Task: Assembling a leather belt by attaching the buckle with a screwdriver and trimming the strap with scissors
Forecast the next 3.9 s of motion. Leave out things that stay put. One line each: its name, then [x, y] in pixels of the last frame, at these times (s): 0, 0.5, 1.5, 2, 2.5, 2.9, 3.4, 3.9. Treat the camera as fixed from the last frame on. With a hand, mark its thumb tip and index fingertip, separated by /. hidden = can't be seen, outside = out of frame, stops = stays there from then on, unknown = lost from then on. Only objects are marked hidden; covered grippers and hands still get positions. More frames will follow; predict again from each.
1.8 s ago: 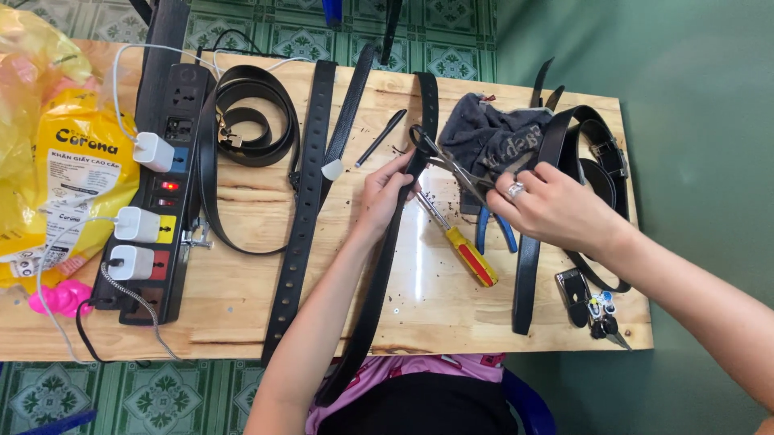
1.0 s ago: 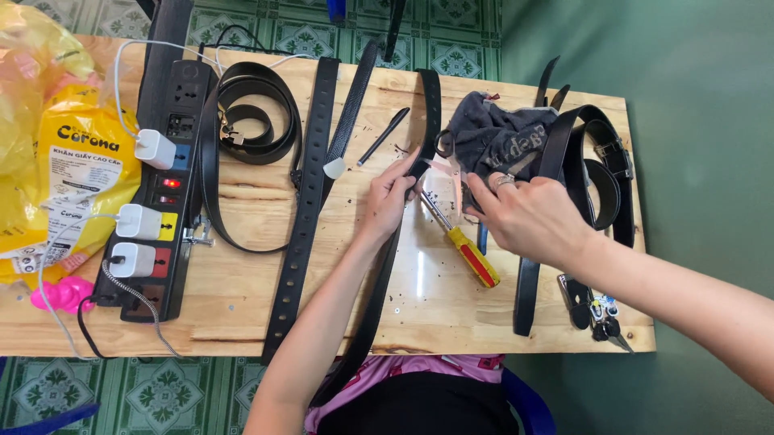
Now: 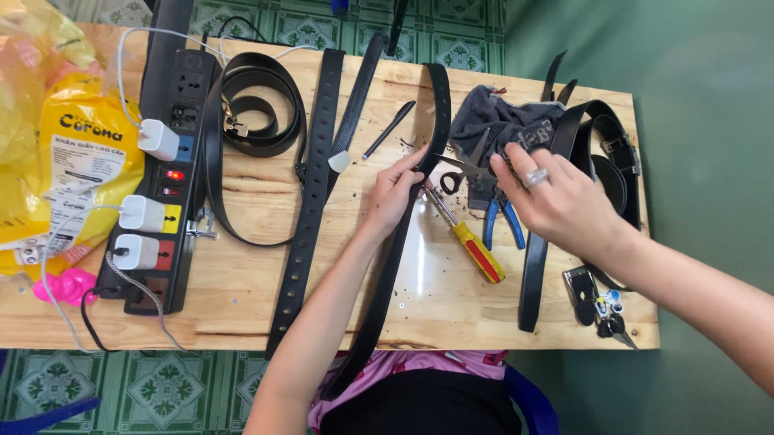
right hand: [509, 174]/[499, 163] [510, 171]/[520, 149] [517, 194]/[504, 181] [498, 194]/[487, 180] [509, 174]/[505, 136] [522, 171]/[518, 149] [509, 202]/[497, 162] [505, 171]/[503, 177]

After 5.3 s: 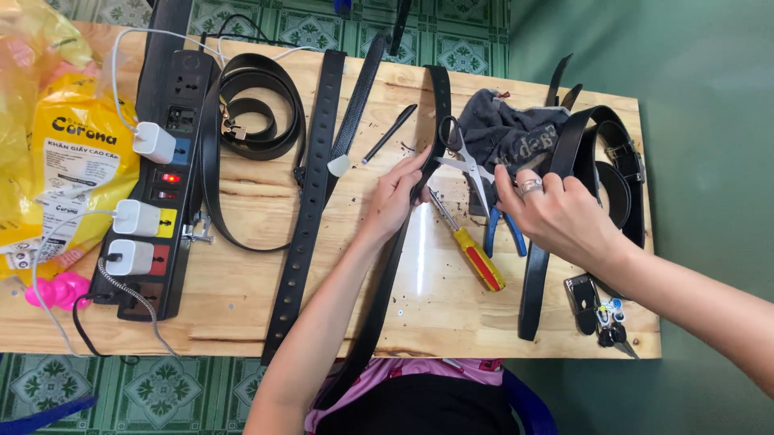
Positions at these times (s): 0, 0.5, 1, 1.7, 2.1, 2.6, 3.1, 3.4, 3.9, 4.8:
black-handled scissors: [472, 167] [479, 168] [476, 168] [465, 172] [473, 175] [483, 184] [482, 192] [485, 197] [483, 216] [509, 154]
left hand: [417, 172]/[429, 148] [419, 172]/[433, 147] [419, 171]/[432, 147] [416, 172]/[432, 149] [421, 175]/[435, 150] [432, 173]/[439, 157] [436, 182]/[446, 164] [436, 181]/[442, 160] [436, 177]/[451, 166] [418, 166]/[428, 151]
right hand: [509, 194]/[499, 167] [523, 156]/[514, 146] [510, 175]/[511, 149] [514, 204]/[492, 182] [500, 168]/[495, 180] [528, 187]/[520, 177] [513, 209]/[519, 198] [507, 212]/[485, 204] [505, 243]/[496, 219] [518, 176]/[513, 177]

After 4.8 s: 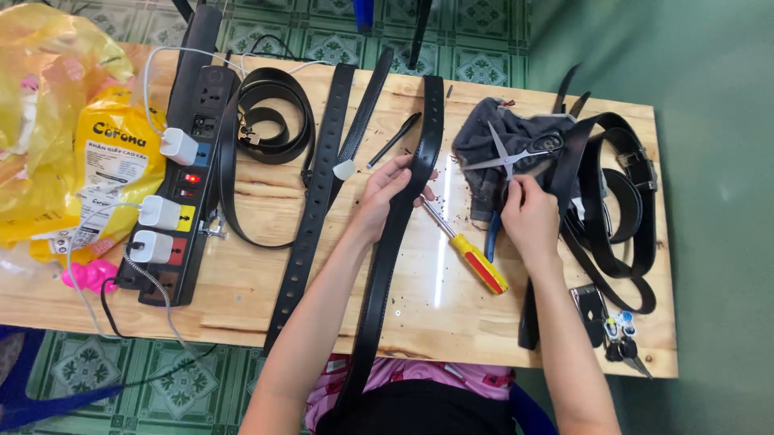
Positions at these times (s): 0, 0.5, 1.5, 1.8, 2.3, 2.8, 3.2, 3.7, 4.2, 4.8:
black-handled scissors: [507, 161] [504, 159] [504, 159] [504, 159] [504, 159] [504, 159] [504, 159] [509, 163] [537, 182] [516, 194]
black leather belt strap: [397, 220] [415, 215] [432, 215] [432, 212] [431, 216] [428, 214] [422, 217] [410, 215] stops
left hand: [410, 171]/[421, 157] [437, 190]/[452, 181] [455, 217]/[468, 202] [456, 213]/[469, 199] [459, 216]/[471, 198] [452, 208]/[465, 194] [451, 209]/[461, 198] [424, 187]/[428, 169] stops
right hand: [515, 183]/[511, 184] [491, 196]/[488, 192] [474, 203]/[477, 203] [484, 198]/[484, 200] [477, 204]/[478, 207] [481, 202]/[481, 192] [494, 197]/[492, 197] [504, 197]/[525, 167] [541, 194]/[529, 183] [508, 201]/[524, 202]

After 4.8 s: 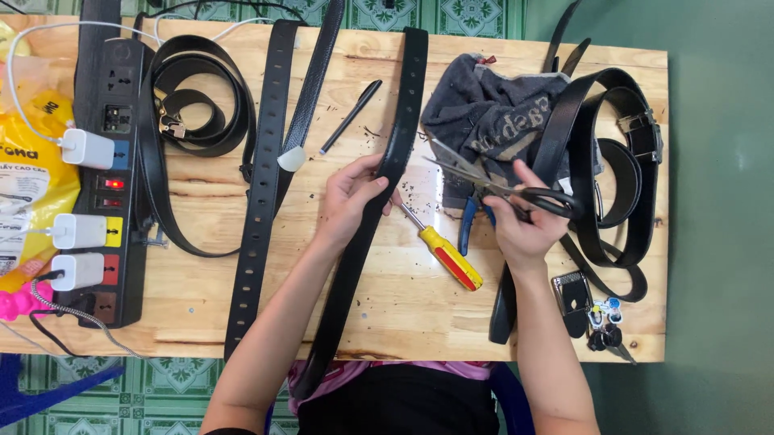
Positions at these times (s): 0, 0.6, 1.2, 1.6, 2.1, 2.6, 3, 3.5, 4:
black-handled scissors: [493, 185] [509, 178] [535, 153] [537, 144] [517, 169] [533, 164] [535, 142] [520, 139] [535, 144]
right hand: [482, 196]/[502, 194] [520, 175]/[517, 193] [531, 174]/[551, 154] [537, 171]/[538, 146] [531, 184]/[520, 188] [545, 180]/[552, 193] [553, 172]/[565, 169] [547, 176]/[549, 156] [549, 187]/[552, 146]

